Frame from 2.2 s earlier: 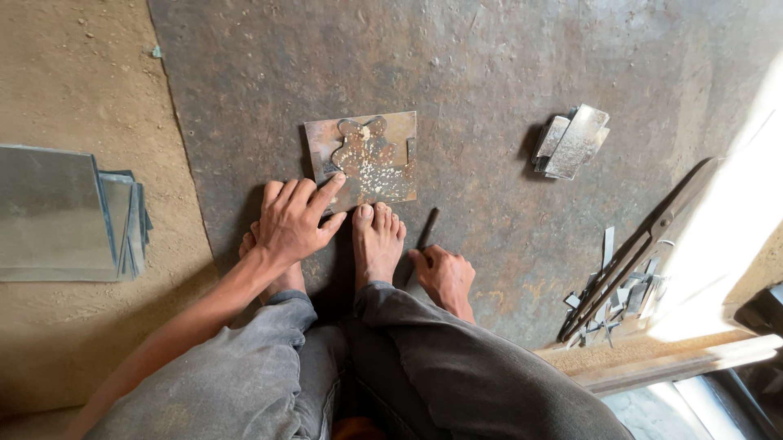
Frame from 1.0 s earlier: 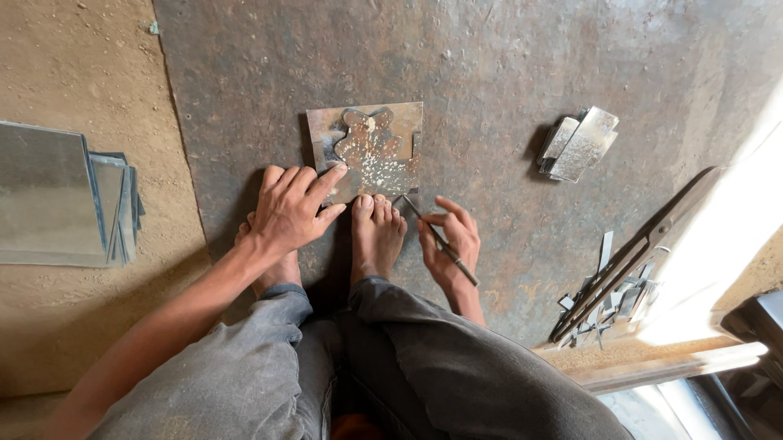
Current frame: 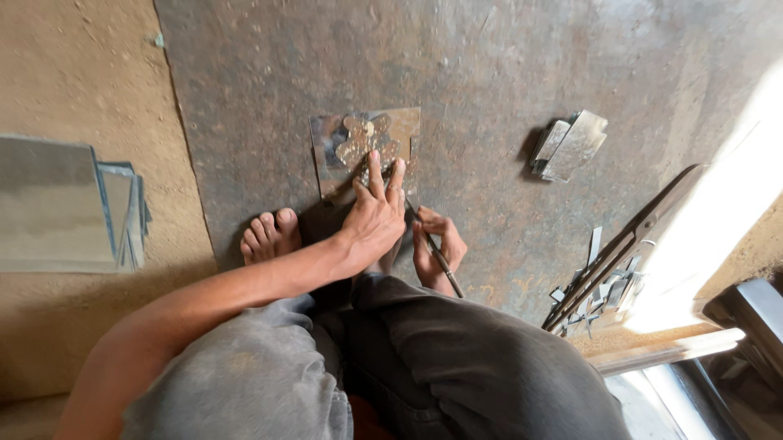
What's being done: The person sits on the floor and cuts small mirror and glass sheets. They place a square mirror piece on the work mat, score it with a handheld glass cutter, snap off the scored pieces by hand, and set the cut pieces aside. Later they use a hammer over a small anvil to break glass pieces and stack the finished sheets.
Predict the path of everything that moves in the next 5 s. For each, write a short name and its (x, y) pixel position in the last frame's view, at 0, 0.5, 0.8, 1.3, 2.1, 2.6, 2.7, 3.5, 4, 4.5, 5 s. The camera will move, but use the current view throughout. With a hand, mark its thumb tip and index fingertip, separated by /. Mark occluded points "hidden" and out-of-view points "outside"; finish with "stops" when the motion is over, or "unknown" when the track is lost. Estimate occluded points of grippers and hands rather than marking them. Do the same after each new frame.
dark metal scribing tool: (434, 249) (448, 240) (473, 217) (378, 240) (373, 246) (393, 121) (393, 125) (394, 144) (393, 166) (352, 143) (353, 95)
left hand: (388, 211)/(393, 181) (384, 210)/(388, 184) (387, 202)/(392, 176) (321, 170)/(269, 103) (321, 177)/(267, 95) (322, 161)/(279, 80) (322, 159)/(278, 76) (320, 157)/(276, 70) (319, 157)/(287, 81) (393, 189)/(415, 144) (379, 171)/(421, 127)
right hand: (420, 220)/(428, 226) (428, 217)/(436, 221) (447, 197)/(454, 203) (352, 229)/(352, 224) (345, 226)/(346, 222) (346, 133)/(354, 126) (344, 136)/(353, 129) (353, 142)/(363, 137) (354, 161)/(357, 158) (351, 147)/(343, 142) (346, 98)/(352, 100)

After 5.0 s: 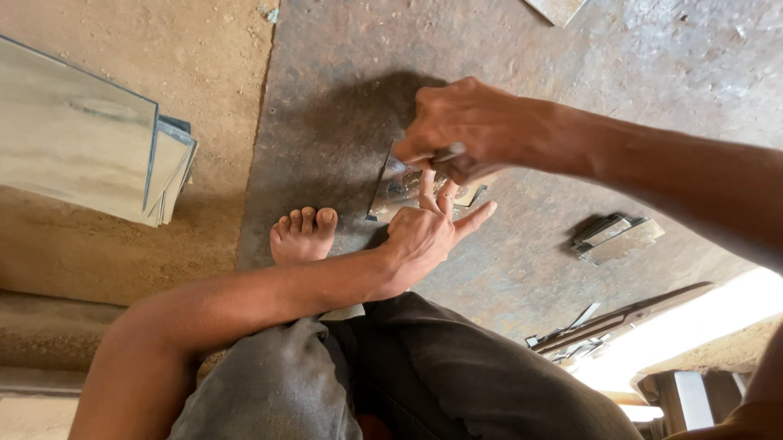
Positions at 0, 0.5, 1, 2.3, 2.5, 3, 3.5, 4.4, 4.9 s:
dark metal scribing tool: (440, 154) (524, 176) (543, 222) (495, 278) (497, 266) (549, 217) (539, 224) (469, 279) (469, 279)
square mirror-like sheet: (426, 181) (426, 181) (426, 181) (426, 181) (426, 181) (426, 181) (426, 181) (426, 181) (411, 199)
left hand: (431, 222)/(490, 199) (420, 216)/(485, 197) (446, 233)/(485, 199) (438, 226)/(468, 206) (426, 225)/(439, 200) (436, 224)/(472, 195) (436, 217)/(473, 194) (365, 191)/(358, 155) (453, 6)/outside
right hand: (433, 153)/(438, 159) (476, 156)/(480, 170) (498, 193)/(514, 195) (471, 233)/(478, 240) (465, 236)/(477, 240) (509, 205)/(514, 206) (510, 211)/(519, 214) (505, 223)/(523, 202) (464, 215)/(477, 203)

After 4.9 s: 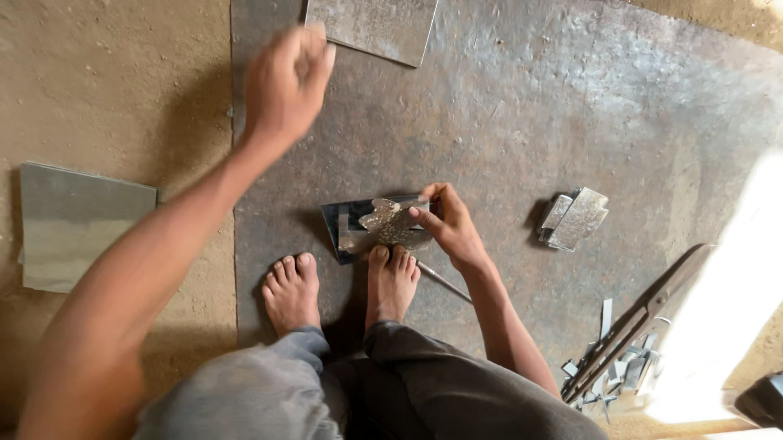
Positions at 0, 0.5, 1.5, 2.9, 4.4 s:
rusty speckled lobed template: (387, 224) (387, 224) (387, 224) (387, 224) (370, 214)
square mirror-like sheet: (377, 224) (490, 120) (457, 143) (198, 227) (92, 251)
square mirror-like sheet: (373, 22) outside (391, 82) hidden hidden
left hand: (336, 52)/(324, 41) outside (368, 68)/(371, 61) (136, 212)/(97, 169) outside
right hand: (415, 210)/(424, 200) (562, 133)/(551, 129) (496, 162)/(504, 154) (330, 235)/(329, 195) (391, 199)/(395, 171)

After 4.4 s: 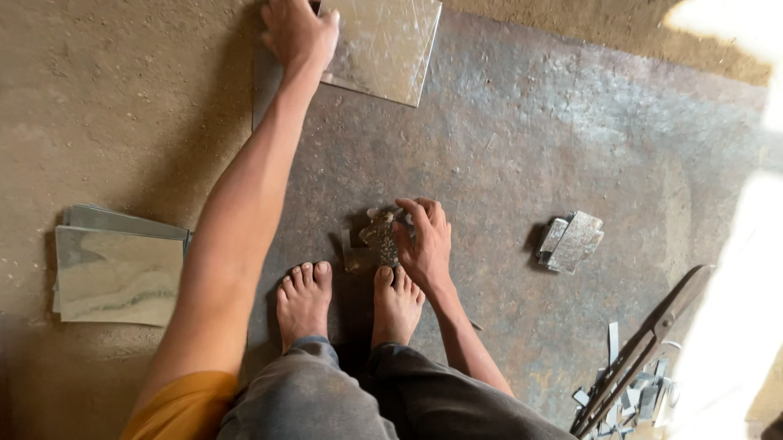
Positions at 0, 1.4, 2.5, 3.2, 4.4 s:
rusty speckled lobed template: (378, 241) (401, 231) (404, 205) (397, 238) (397, 238)
square mirror-like sheet: (377, 46) (401, 218) (405, 201) (398, 233) (393, 226)
left hand: (337, 9)/outside (350, 251)/(340, 253) (372, 251)/(376, 209) (367, 282)/(372, 250) (408, 292)/(416, 263)
right hand: (397, 226)/(401, 201) (437, 232)/(439, 220) (426, 246)/(430, 221) (463, 324)/(465, 329) (442, 294)/(448, 298)

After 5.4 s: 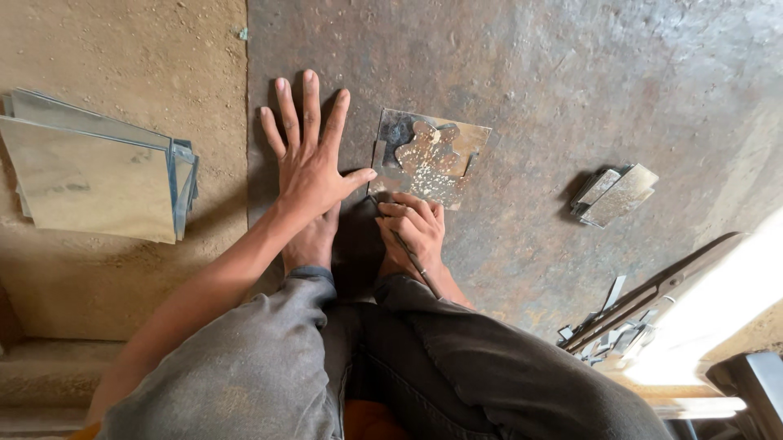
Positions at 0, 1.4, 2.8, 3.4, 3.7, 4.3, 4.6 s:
dark metal scribing tool: (410, 254) (464, 157) (435, 125) (405, 132) (430, 123) (426, 118) (426, 99)
left hand: (372, 177)/(343, 93) (378, 161)/(360, 75) (419, 191)/(477, 164) (420, 192)/(470, 174) (426, 196)/(473, 176) (419, 193)/(468, 174) (410, 184)/(470, 169)
right hand: (378, 222)/(382, 222) (415, 150)/(425, 146) (410, 144)/(403, 142) (400, 143)/(402, 147) (407, 146)/(393, 140) (420, 120)/(411, 130) (420, 108)/(420, 116)

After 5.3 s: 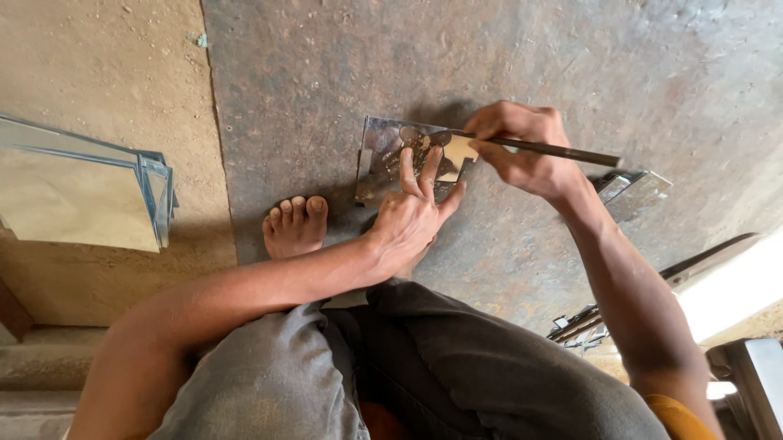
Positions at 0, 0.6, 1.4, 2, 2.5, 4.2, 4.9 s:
dark metal scribing tool: (538, 148) (490, 213) (505, 188) (525, 178) (452, 96) (474, 223) (474, 223)
square mirror-like sheet: hidden hidden hidden hidden hidden outside (298, 32)
left hand: (429, 222)/(458, 178) (414, 221)/(409, 188) (434, 226)/(455, 179) (427, 203)/(455, 170) (415, 206)/(455, 176) outside outside
right hand: (478, 134)/(482, 139) (461, 171)/(473, 176) (484, 183)/(484, 187) (488, 162)/(492, 166) (420, 118)/(425, 116) (495, 96)/(495, 66) (456, 155)/(467, 129)

